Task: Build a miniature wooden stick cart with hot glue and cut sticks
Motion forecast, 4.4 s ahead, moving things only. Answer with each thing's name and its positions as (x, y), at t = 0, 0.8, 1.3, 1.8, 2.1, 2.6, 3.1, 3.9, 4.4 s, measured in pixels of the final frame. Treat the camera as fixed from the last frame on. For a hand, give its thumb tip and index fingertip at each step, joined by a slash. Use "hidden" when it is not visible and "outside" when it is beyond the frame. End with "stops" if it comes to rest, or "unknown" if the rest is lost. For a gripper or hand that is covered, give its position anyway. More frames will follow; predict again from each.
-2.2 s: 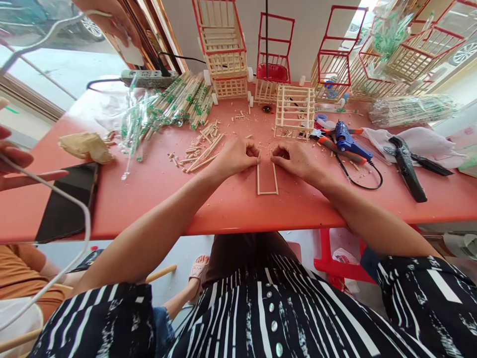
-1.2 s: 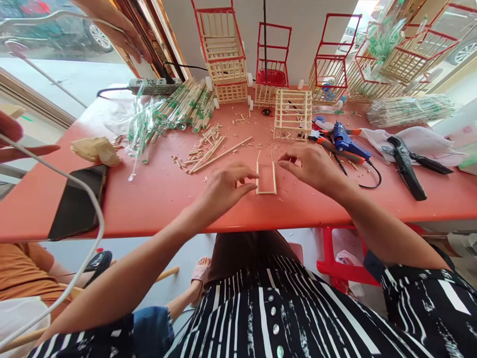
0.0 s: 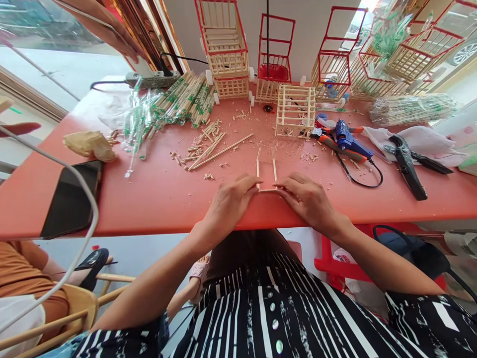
long wooden stick: (224, 151) (224, 151) (224, 151) (224, 151) (224, 151) (224, 151) (224, 151) (234, 143) (232, 127)
left hand: (254, 187)/(263, 190) (259, 186)/(263, 197) (255, 189)/(262, 191) (224, 158)/(225, 164) (233, 148)/(225, 167) (200, 125)/(203, 119) (232, 139)/(235, 137) (224, 152)/(229, 151) (227, 139)/(230, 137)
right hand: (277, 189)/(271, 190) (281, 189)/(274, 195) (282, 189)/(273, 186) (292, 157)/(296, 169) (311, 130)/(323, 156) (307, 140)/(309, 148) (291, 156)/(290, 160) (278, 155)/(278, 155) (278, 153)/(277, 154)

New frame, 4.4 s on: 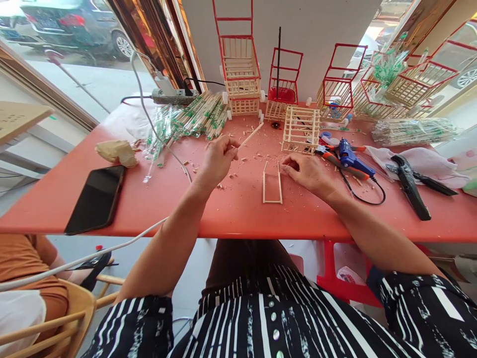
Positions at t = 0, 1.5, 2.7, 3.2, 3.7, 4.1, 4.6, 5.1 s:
long wooden stick: (243, 143) (284, 149) (290, 148) (277, 165) (296, 144) (302, 146) stops
left hand: (237, 152)/(240, 150) (265, 160)/(260, 165) (267, 160)/(264, 169) (269, 166)/(270, 169) (251, 150)/(255, 143) (257, 155)/(261, 153) (259, 158)/(264, 156) (260, 161)/(265, 158)
right hand: (283, 167)/(282, 168) (314, 134)/(311, 134) (310, 136)/(310, 129) (283, 168)/(277, 168) (294, 146)/(293, 161) (293, 142)/(296, 155) stops

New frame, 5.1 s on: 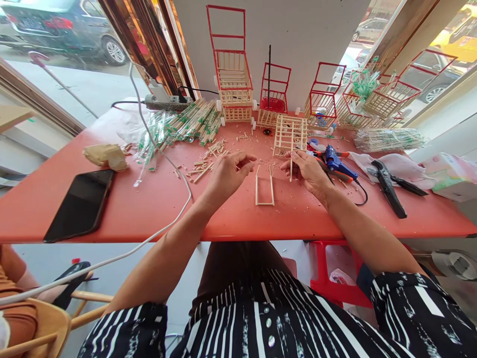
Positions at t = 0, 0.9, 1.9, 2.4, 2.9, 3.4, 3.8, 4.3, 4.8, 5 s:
long wooden stick: (291, 151) (286, 129) (294, 144) stops
right hand: (284, 147)/(286, 156) (299, 141)/(300, 147) (311, 146)/(308, 151) (312, 147)/(307, 149) (312, 147)/(308, 146) (314, 148)/(309, 148) (316, 148)/(310, 149) (314, 148)/(309, 140) stops

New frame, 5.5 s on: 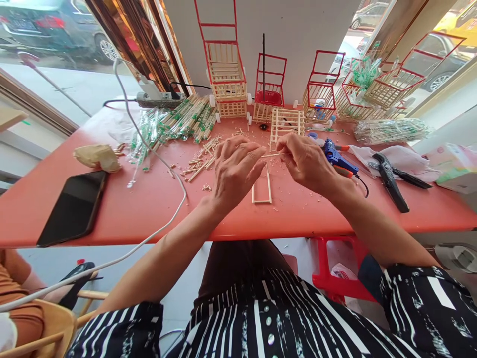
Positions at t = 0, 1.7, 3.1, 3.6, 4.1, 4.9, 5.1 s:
long wooden stick: (270, 155) (247, 147) (247, 145) (242, 138) (243, 143) (243, 149) (241, 160)
black cutting pliers: (394, 178) (399, 183) hidden (269, 169) (251, 166) (247, 169) (255, 167)
left hand: (264, 159)/(266, 152) (247, 150)/(243, 158) (247, 151)/(241, 158) (245, 144)/(239, 153) (249, 146)/(235, 152) (251, 147)/(237, 154) (237, 129)/(237, 149)
right hand: (280, 154)/(275, 154) (389, 192)/(403, 181) unknown

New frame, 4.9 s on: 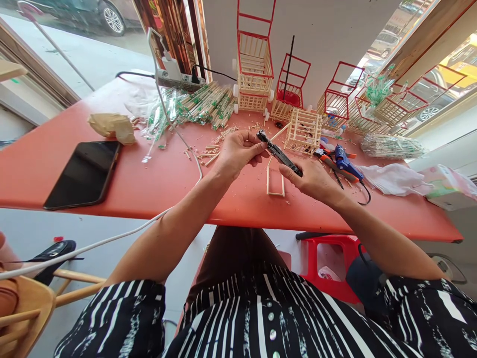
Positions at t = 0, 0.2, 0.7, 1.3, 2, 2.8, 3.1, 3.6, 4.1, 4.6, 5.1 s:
long wooden stick: (267, 142) (263, 152) (283, 144) (268, 135) (255, 132) (254, 136) (253, 136) (252, 136) (236, 133) (219, 122) (202, 110)
black cutting pliers: (283, 157) (288, 157) (302, 153) (285, 146) (270, 141) (270, 144) (269, 144) (270, 140) (299, 127) (347, 134) (369, 126)
left hand: (275, 141)/(261, 146) (265, 122)/(261, 141) (273, 148)/(271, 156) (258, 147)/(259, 157) (245, 145)/(253, 151) (247, 148)/(253, 153) (247, 147)/(252, 153) (249, 145)/(253, 152) (236, 140)/(236, 145) (223, 122)/(221, 121) unknown
right hand: (274, 164)/(292, 177) (281, 163)/(297, 178) (292, 160)/(303, 177) (277, 152)/(293, 169) (265, 148)/(287, 161) (267, 150)/(289, 163) (265, 150)/(289, 163) (265, 146)/(291, 161) (297, 134)/(306, 160) (342, 134)/(309, 145) (365, 128)/(322, 142)

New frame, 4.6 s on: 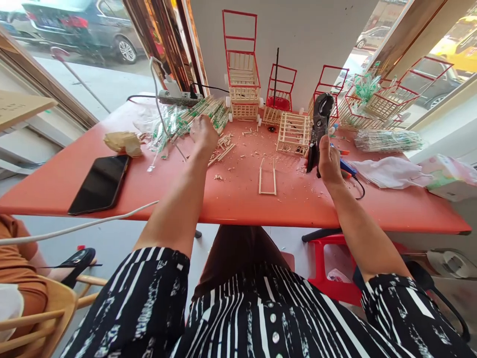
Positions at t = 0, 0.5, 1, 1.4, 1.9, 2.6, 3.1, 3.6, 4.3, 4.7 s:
long wooden stick: (213, 130) (197, 121) (180, 112) (154, 91) (200, 99) (243, 126) hidden hidden hidden hidden
black cutting pliers: (320, 131) (340, 122) (410, 160) (399, 180) (390, 184) stops
clear green-printed chopstick wrapper: hidden hidden (194, 110) (200, 95) (250, 141) (257, 142) (252, 143) (270, 123) (231, 166) (231, 166)
wooden chopstick: hidden hidden hidden (194, 95) (246, 137) (255, 138) (247, 137) (185, 97) (237, 136) (247, 133)
wooden chopstick: hidden hidden hidden (194, 96) (246, 139) (255, 139) (245, 138) (184, 98) (236, 137) (239, 137)
right hand: (326, 132)/(299, 145) (346, 124)/(312, 141) (398, 163)/(405, 182) (389, 179)/(424, 187) (353, 151)/(333, 158) (268, 155)/(271, 174) (266, 159)/(271, 178) (275, 131)/(279, 150) (244, 156)/(253, 158) (261, 151)/(262, 156)

